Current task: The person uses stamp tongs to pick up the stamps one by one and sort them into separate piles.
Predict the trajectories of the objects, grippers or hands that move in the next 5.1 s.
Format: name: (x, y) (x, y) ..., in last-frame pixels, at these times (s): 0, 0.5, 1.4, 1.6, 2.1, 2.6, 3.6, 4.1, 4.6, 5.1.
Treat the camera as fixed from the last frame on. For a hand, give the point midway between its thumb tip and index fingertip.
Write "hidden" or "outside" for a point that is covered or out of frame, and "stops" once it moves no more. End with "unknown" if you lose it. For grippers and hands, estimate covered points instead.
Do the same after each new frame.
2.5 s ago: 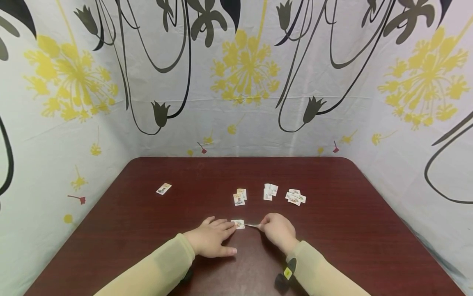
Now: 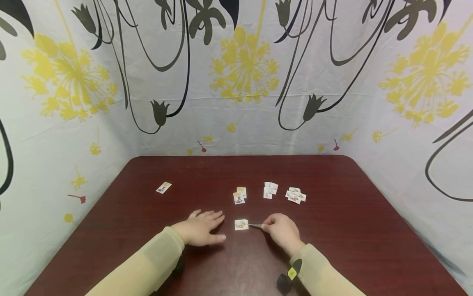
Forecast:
metal stamp tongs: (258, 225) (265, 223) (287, 214) (295, 212) (311, 208) (316, 206) (317, 207) (317, 211) (300, 217) (286, 219)
white stamp with reddish picture: (242, 224) (248, 222) (271, 212) (279, 208) (295, 201) (302, 199) stops
orange-topped stamp with dark figure: (163, 187) (163, 187) (165, 189) (168, 191) (182, 201) (204, 219) (218, 226) (225, 230) stops
left hand: (229, 227) (197, 205) (173, 196) (174, 200) (188, 213) (208, 233) unknown
right hand: (267, 227) (274, 225) (296, 218) (304, 216) (320, 211) (326, 210) (329, 213) (329, 217) (311, 221) (296, 222)

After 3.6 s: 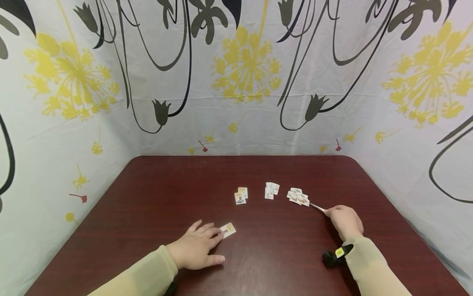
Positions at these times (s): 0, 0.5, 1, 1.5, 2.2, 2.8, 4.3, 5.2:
metal stamp tongs: (319, 208) (319, 212) (301, 218) (288, 220) (273, 222) (268, 222) (263, 224) (263, 222)
orange-topped stamp with dark figure: (219, 226) (227, 231) (228, 230) (230, 229) (237, 226) hidden (245, 222) (245, 224)
right hand: (331, 214) (330, 218) (312, 222) (298, 223) (283, 224) (278, 224) (273, 227) (273, 224)

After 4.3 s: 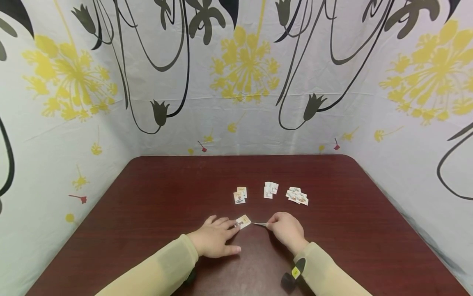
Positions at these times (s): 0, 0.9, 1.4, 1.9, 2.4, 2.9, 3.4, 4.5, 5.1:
metal stamp tongs: (262, 224) (262, 222) (261, 224) (261, 225) (260, 224) (257, 224) (258, 225) (260, 207) (262, 202)
orange-topped stamp with dark figure: (243, 222) (244, 224) (244, 224) (244, 224) (243, 224) (243, 224) (242, 224) (245, 205) hidden
left hand: (245, 239) (247, 240) (247, 240) (247, 242) (248, 242) (249, 242) (249, 242) (251, 220) unknown
right hand: (272, 226) (272, 224) (270, 226) (270, 226) (269, 225) (266, 225) (267, 227) (269, 209) (271, 205)

